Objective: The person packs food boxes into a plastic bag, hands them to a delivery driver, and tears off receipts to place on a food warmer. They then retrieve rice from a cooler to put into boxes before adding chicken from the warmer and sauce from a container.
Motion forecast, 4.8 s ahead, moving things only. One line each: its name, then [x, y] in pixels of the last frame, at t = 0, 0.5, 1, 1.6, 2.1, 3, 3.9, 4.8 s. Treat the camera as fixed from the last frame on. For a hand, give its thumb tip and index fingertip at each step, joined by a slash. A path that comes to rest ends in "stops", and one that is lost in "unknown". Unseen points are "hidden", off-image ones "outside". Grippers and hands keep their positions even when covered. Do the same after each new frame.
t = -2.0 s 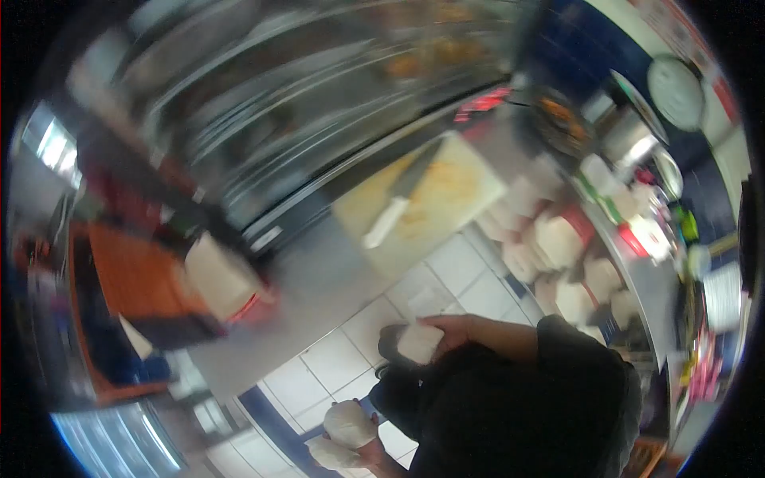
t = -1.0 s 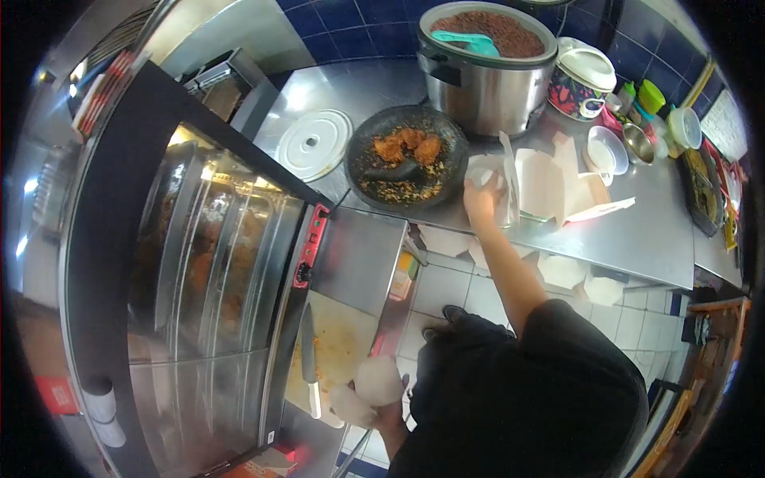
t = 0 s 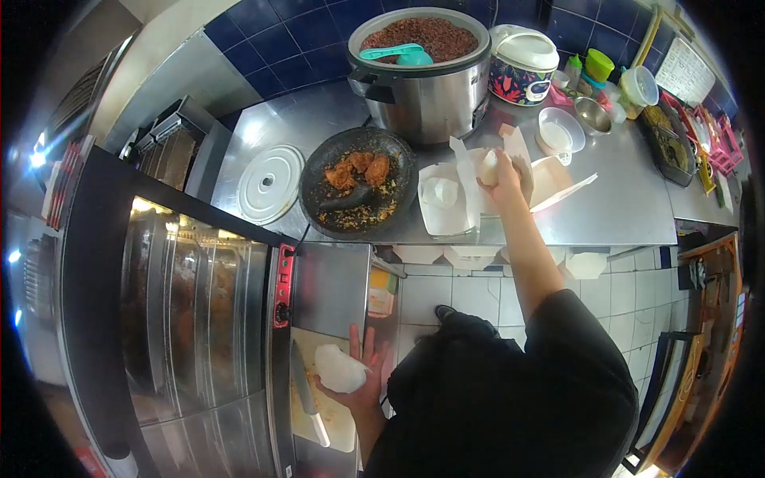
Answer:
white paper-wrapped rice portion: [339, 368] [373, 354] [563, 249] [565, 191] [559, 185] hidden hidden hidden
red paper takeaway box: [555, 184] [552, 182] [574, 209] [573, 197] [561, 195] [561, 195] hidden hidden
left hand: [311, 373]/[330, 339] [340, 356]/[362, 334] [552, 247]/[548, 237] [561, 184]/[557, 193] [541, 258]/[530, 257] [340, 454]/[315, 427] outside outside
right hand: [498, 144]/[500, 149] [532, 190]/[546, 187] [615, 216]/[614, 211] [604, 232]/[602, 221] [588, 224]/[583, 211] [356, 388]/[351, 394] unknown

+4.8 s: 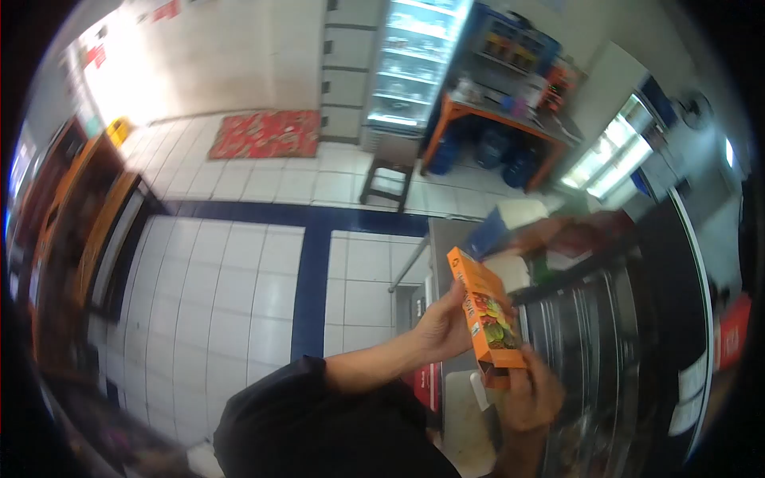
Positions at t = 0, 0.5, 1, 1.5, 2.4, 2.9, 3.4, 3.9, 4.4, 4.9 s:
orange box of disposable gloves: [485, 315] [383, 325] [374, 327] [387, 337] [394, 347] [504, 316] [716, 285] [714, 296] hidden hidden
clear plastic glove: hidden hidden hidden hidden [469, 383] [498, 459] outside outside [511, 431] [488, 437]
left hand: [455, 281]/[501, 279] [355, 294]/[378, 296] [342, 304]/[359, 306] [355, 307]/[380, 310] [378, 311]/[409, 322] [512, 265]/[553, 286] [726, 219]/[723, 218] outside/[496, 465] [492, 407]/[483, 411] [486, 417]/[475, 414]
right hand: [515, 364]/[523, 354] [395, 362]/[420, 326] [387, 359]/[407, 336] [416, 356]/[425, 356] [540, 415]/[525, 402] [558, 450]/[546, 446] outside outside [527, 469]/[518, 435] [489, 451]/[489, 450]

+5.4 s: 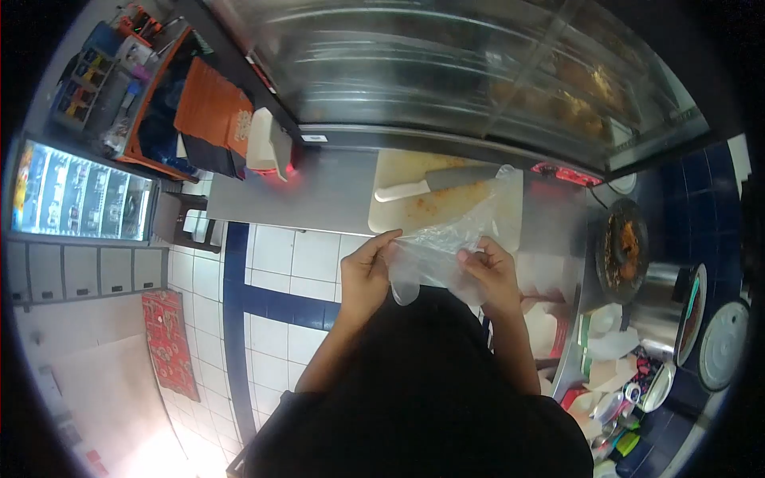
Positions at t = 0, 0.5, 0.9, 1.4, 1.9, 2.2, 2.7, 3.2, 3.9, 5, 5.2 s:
clear plastic glove: [445, 249] [445, 269] [430, 270] [474, 262] [476, 252] [486, 253] [496, 257] [492, 251] [495, 248] [533, 245] [543, 235]
left hand: [392, 244]/[395, 233] [422, 265]/[417, 281] [407, 245]/[413, 274] [459, 269]/[448, 280] [472, 256]/[463, 256] [484, 263]/[474, 260] [498, 281]/[489, 277] [474, 267]/[480, 257] [509, 286]/[512, 279] [529, 294]/[525, 282] [531, 275]/[532, 268]
right hand: [463, 248]/[465, 246] [433, 303]/[438, 290] [444, 288]/[452, 269] [460, 275]/[466, 257] [480, 269]/[483, 254] [491, 262]/[490, 255] [496, 262]/[507, 257] [495, 269]/[494, 257] [492, 272]/[489, 253] [553, 254]/[536, 215] [578, 244]/[549, 208]

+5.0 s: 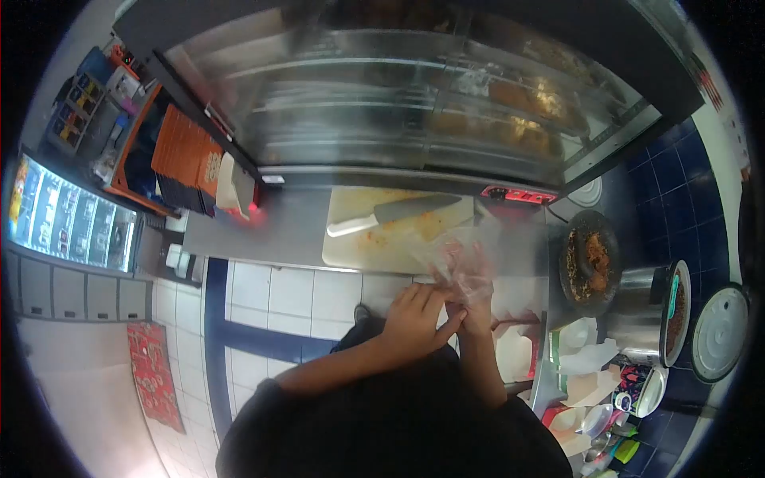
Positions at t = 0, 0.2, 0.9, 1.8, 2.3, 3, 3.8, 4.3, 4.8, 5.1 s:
clear plastic glove: [460, 265] [470, 254] [479, 262] [530, 235] [568, 199] [525, 181] [584, 218] [574, 198] [575, 158] [589, 173]
sliding glass warmer door: [532, 110] [532, 110] [532, 110] [533, 105] [490, 105] [323, 85] stops
metal tray of fried chicken and crumbs: hidden hidden hidden hidden hidden [530, 117] [563, 130] [536, 123] [515, 148] [522, 146]
piece of fried chicken: hidden hidden hidden hidden hidden hidden [551, 114] [551, 114] [532, 140] [542, 117]
left hand: [460, 313]/[453, 301] [461, 295]/[460, 287] [474, 303]/[476, 297] [569, 163]/[560, 156] [538, 152]/[527, 145] [457, 241]/[451, 252] [516, 153]/[511, 167] [500, 113]/[498, 116] [469, 123]/[470, 125] [480, 125]/[480, 125]
right hand: [480, 271]/[467, 237] [508, 260]/[478, 228] [514, 242]/[487, 221] [551, 209]/[541, 199] [572, 173]/[579, 173] [511, 160]/[518, 145] [571, 195]/[574, 171] [556, 172]/[556, 155] [552, 163]/[547, 120] [572, 159]/[573, 138]

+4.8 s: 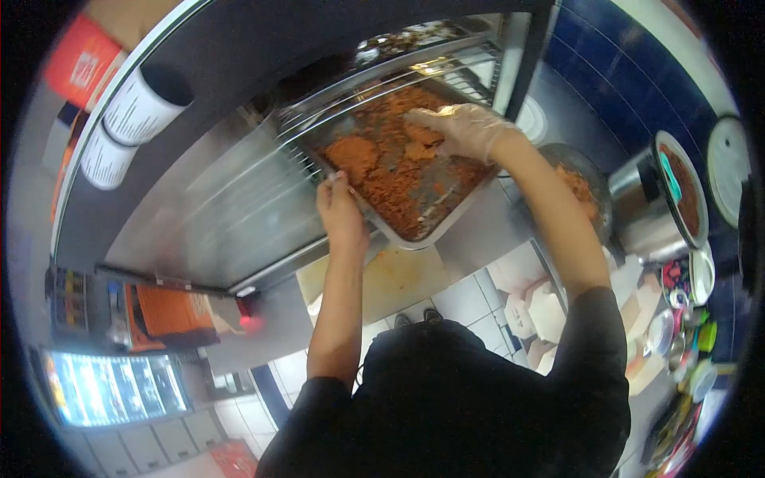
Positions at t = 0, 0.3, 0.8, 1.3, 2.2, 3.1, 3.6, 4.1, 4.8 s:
clear plastic glove: [464, 129] [487, 135] [608, 267] [643, 379] [624, 370] [580, 273] [478, 298] [421, 323] [410, 341]
sliding glass warmer door: [215, 209] [215, 209] [215, 209] [215, 209] [215, 209] [215, 209] [242, 200] [244, 189] [244, 189]
sliding glass warmer door: [215, 209] [215, 209] [215, 209] [215, 209] [215, 209] [215, 209] [224, 213] [244, 189] [244, 189]
metal tray of fried chicken and crumbs: [400, 161] [410, 151] [410, 150] [415, 150] [422, 125] [367, 98] [367, 98] hidden hidden
piece of fried chicken: [422, 135] [411, 111] [599, 207] [615, 288] [616, 356] hidden hidden hidden hidden
left hand: [343, 171]/[347, 170] [350, 169]/[357, 163] [340, 171]/[341, 167] [348, 170]/[346, 170] [369, 155]/[371, 159] [256, 229]/[245, 215] [223, 221]/[173, 220] [200, 261]/[170, 252] [166, 253]/[171, 243]
right hand: [442, 153]/[412, 113] [451, 140]/[447, 113] [629, 233]/[613, 211] [653, 354]/[648, 360] [625, 352]/[630, 352] [572, 242]/[568, 235] [448, 282]/[456, 268] [392, 321]/[400, 300] [382, 334]/[391, 314]

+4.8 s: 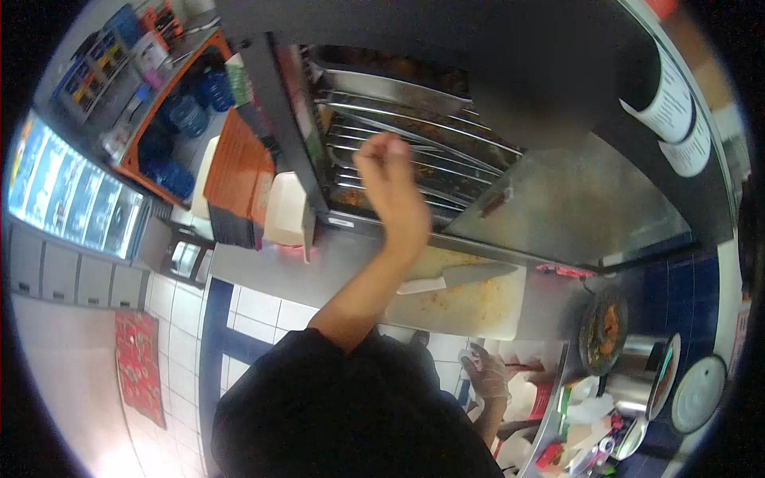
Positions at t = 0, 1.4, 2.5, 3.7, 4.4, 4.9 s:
clear plastic glove: [486, 374] outside [553, 477] outside outside outside
metal tray of golden fried bites: [388, 81] [486, 372] [549, 434] [557, 446] [555, 469] [551, 474]
left hand: [393, 140]/[389, 128] [457, 404]/[460, 382] outside/[528, 458] outside/[543, 465] outside/[544, 472] outside
right hand: [467, 356]/[479, 342] outside [562, 470]/[561, 470] [580, 472]/[579, 469] outside/[573, 476] outside/[572, 469]

